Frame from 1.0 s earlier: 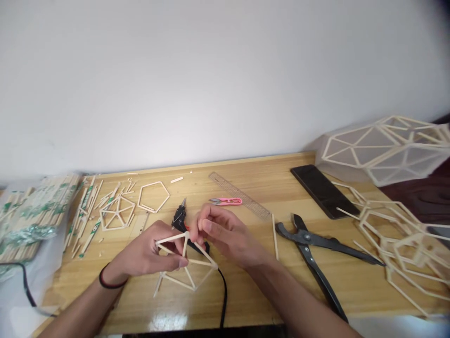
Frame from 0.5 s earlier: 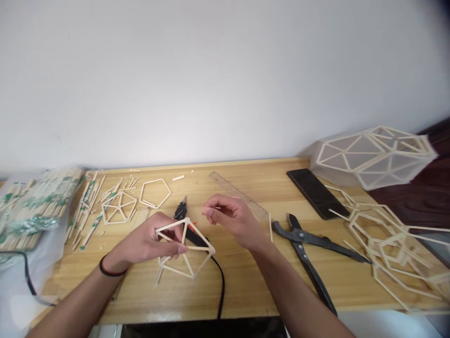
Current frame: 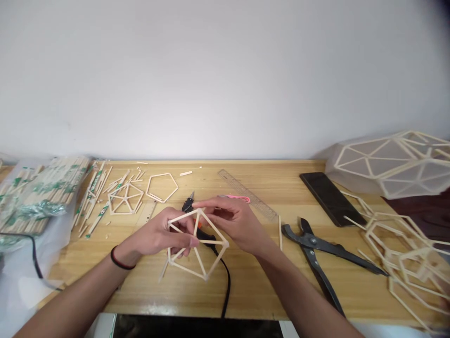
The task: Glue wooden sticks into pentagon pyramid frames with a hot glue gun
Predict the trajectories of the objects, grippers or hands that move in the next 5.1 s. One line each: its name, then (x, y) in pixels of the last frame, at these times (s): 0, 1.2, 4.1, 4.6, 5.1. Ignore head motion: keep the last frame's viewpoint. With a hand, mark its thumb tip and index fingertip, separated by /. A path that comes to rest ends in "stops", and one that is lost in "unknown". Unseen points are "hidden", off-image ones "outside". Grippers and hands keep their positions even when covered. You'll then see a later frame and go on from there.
spoked wooden pentagon frame: (197, 243) (199, 246) (236, 300) (233, 303) (179, 284)
left hand: (201, 244)/(189, 246) (204, 248)/(189, 252) (239, 308)/(225, 313) (240, 313)/(221, 313) (192, 291)/(175, 299)
right hand: (198, 215)/(192, 215) (220, 194)/(222, 207) outside unknown

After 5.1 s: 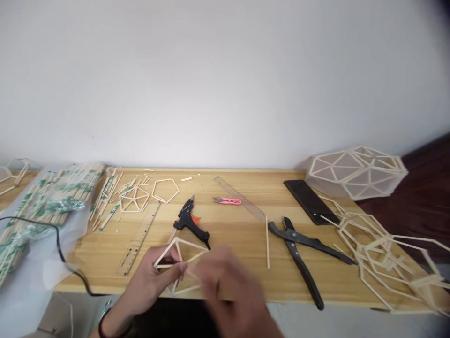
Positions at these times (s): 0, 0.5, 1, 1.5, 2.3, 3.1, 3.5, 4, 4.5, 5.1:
spoked wooden pentagon frame: (181, 264) (198, 260) (201, 259) (197, 192) (196, 155) (193, 150) stops
left hand: (191, 266)/(177, 278) (207, 256)/(198, 263) (210, 256)/(200, 264) (197, 187)/(193, 197) (202, 147)/(200, 163) (197, 143)/(197, 155) (203, 149)/(196, 163) (202, 149)/(193, 167) (204, 152)/(196, 163) (202, 153)/(193, 164)
right hand: (185, 303)/(171, 287) (217, 240)/(215, 255) (219, 239)/(219, 253) (204, 190)/(204, 200) (203, 139)/(211, 158) (197, 144)/(201, 154) (195, 144)/(204, 156) (197, 144)/(204, 147) (214, 136)/(213, 134) (215, 135)/(209, 131)

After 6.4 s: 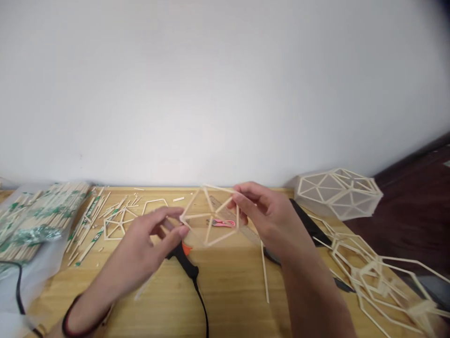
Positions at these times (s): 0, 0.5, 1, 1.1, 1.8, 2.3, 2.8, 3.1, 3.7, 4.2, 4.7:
spoked wooden pentagon frame: (212, 215) (221, 270) (209, 280) (209, 280) (207, 280) (206, 281) (208, 281) (206, 280) (210, 276) (202, 265) (141, 238)
black hot glue gun: (182, 254) (172, 241) (163, 242) stops
left hand: (189, 227)/(188, 219) (189, 281)/(188, 287) (198, 307)/(207, 273) (200, 304)/(208, 268) (194, 305)/(203, 265) (192, 307)/(198, 286) (190, 312)/(210, 269) (195, 307)/(210, 269) (184, 275)/(193, 272) (185, 282)/(188, 285) (136, 253)/(135, 252)
right hand: (230, 193)/(229, 202) (235, 255)/(231, 254) (219, 291)/(216, 267) (221, 292)/(217, 267) (220, 298)/(218, 267) (223, 299)/(222, 280) (223, 298)/(219, 269) (223, 295)/(218, 266) (229, 269)/(229, 280) (218, 252)/(221, 259) (194, 235)/(190, 233)

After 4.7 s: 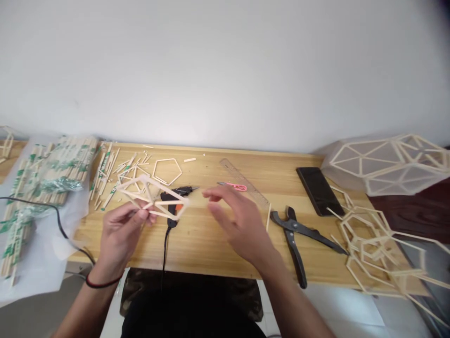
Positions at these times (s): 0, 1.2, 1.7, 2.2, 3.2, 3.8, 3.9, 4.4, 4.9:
spoked wooden pentagon frame: (153, 200) (196, 218) (219, 238) (200, 226) (192, 214) (192, 215) (192, 215) (191, 215) (186, 210)
black hot glue gun: (174, 199) (234, 209) (235, 203) (230, 209) (223, 234) (219, 234) stops
left hand: (149, 213)/(148, 212) (187, 213)/(181, 206) (201, 229)/(201, 227) (186, 227)/(188, 227) (186, 222)/(184, 234) (185, 223)/(185, 232) stops
right hand: (206, 201)/(201, 198) (220, 210)/(218, 214) (210, 214)/(219, 210) (211, 215)/(218, 214) (209, 233)/(219, 243) stops

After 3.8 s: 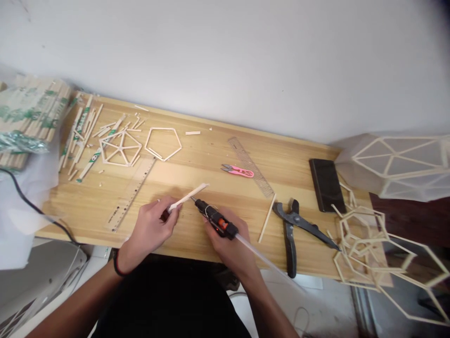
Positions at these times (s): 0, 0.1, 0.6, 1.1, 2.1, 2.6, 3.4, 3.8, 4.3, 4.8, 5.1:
spoked wooden pentagon frame: (187, 197) (187, 197) (186, 196) (182, 191) (188, 142) (195, 149) (190, 146) stops
black hot glue gun: (215, 220) (215, 220) (216, 220) (215, 220) (222, 171) (220, 175) stops
left hand: (178, 205)/(178, 214) (177, 205)/(178, 214) (178, 205)/(178, 214) (180, 202)/(177, 213) (187, 155)/(184, 164) (187, 158)/(185, 169) stops
right hand: (206, 217)/(215, 229) (206, 218)/(216, 229) (208, 219)/(218, 231) (207, 220)/(216, 231) (211, 170)/(220, 178) (209, 173)/(218, 181) (213, 175)/(220, 181) stops

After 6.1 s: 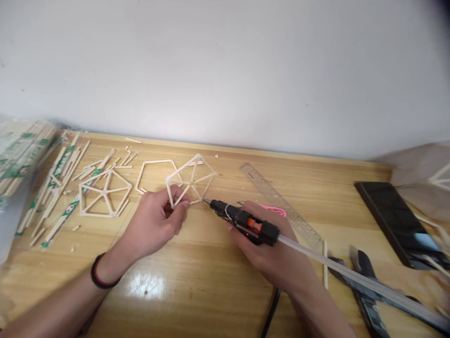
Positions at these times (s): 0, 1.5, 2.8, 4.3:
spoked wooden pentagon frame: (191, 182) (196, 187) (179, 174) (168, 255)
black hot glue gun: (244, 223) (241, 226) (273, 226) (254, 244)
left hand: (189, 202)/(182, 215) (189, 202)/(182, 219) (192, 196)/(187, 202) (193, 224)/(191, 237)
right hand: (231, 222)/(247, 236) (231, 225)/(244, 237) (237, 219)/(247, 233) (235, 264)/(229, 257)

